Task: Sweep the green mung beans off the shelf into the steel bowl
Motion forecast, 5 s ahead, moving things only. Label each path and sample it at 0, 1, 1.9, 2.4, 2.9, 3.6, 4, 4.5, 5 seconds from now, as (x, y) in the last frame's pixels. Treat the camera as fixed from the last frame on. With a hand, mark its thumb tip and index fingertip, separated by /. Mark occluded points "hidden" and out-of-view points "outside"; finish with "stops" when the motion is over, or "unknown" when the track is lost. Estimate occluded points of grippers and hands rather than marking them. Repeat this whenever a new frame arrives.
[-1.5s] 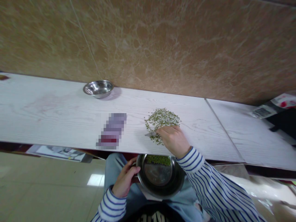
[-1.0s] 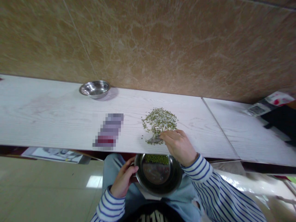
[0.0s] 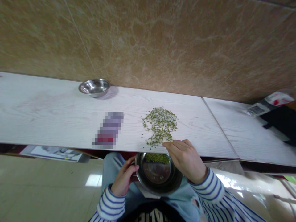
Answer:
right hand: (167, 147)/(162, 146) (167, 147)/(161, 145) (168, 147)/(162, 145) (167, 148)/(162, 146) (167, 148)/(161, 145) (167, 147)/(161, 144) (167, 148)/(161, 145) (164, 146)/(158, 144) (166, 140)/(161, 137)

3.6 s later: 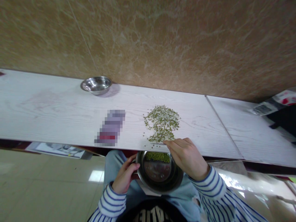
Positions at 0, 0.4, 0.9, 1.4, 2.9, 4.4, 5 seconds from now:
small flat metal scraper: (159, 142) (159, 143) (157, 143) (159, 137) (155, 136) (161, 141) (164, 144)
right hand: (169, 146)/(163, 143) (169, 147)/(163, 144) (166, 145)/(160, 143) (168, 139)/(163, 136) (162, 134)/(159, 136) (170, 144)/(165, 142) (173, 148)/(168, 145)

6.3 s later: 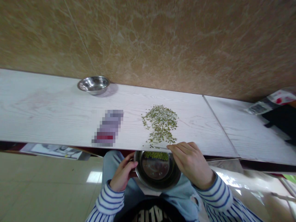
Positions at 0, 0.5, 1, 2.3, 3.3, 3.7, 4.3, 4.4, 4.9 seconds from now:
small flat metal scraper: (161, 147) (162, 148) (160, 146) (156, 144) (150, 146) (151, 148) (152, 147) (152, 148) (152, 151)
right hand: (173, 150)/(166, 148) (173, 151)/(168, 148) (171, 149)/(165, 146) (167, 148)/(161, 145) (161, 148)/(155, 146) (162, 149)/(156, 149) (163, 149)/(157, 148) (163, 150)/(157, 148) (164, 152)/(158, 151)

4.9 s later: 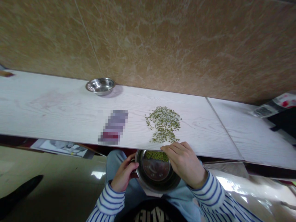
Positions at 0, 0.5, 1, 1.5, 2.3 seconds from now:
small flat metal scraper: (156, 150) (162, 145) (159, 143) (160, 141) (161, 138)
right hand: (167, 152)/(162, 150) (172, 150)/(166, 146) (168, 150)/(163, 145) (169, 146)/(164, 141) (169, 144)/(164, 139)

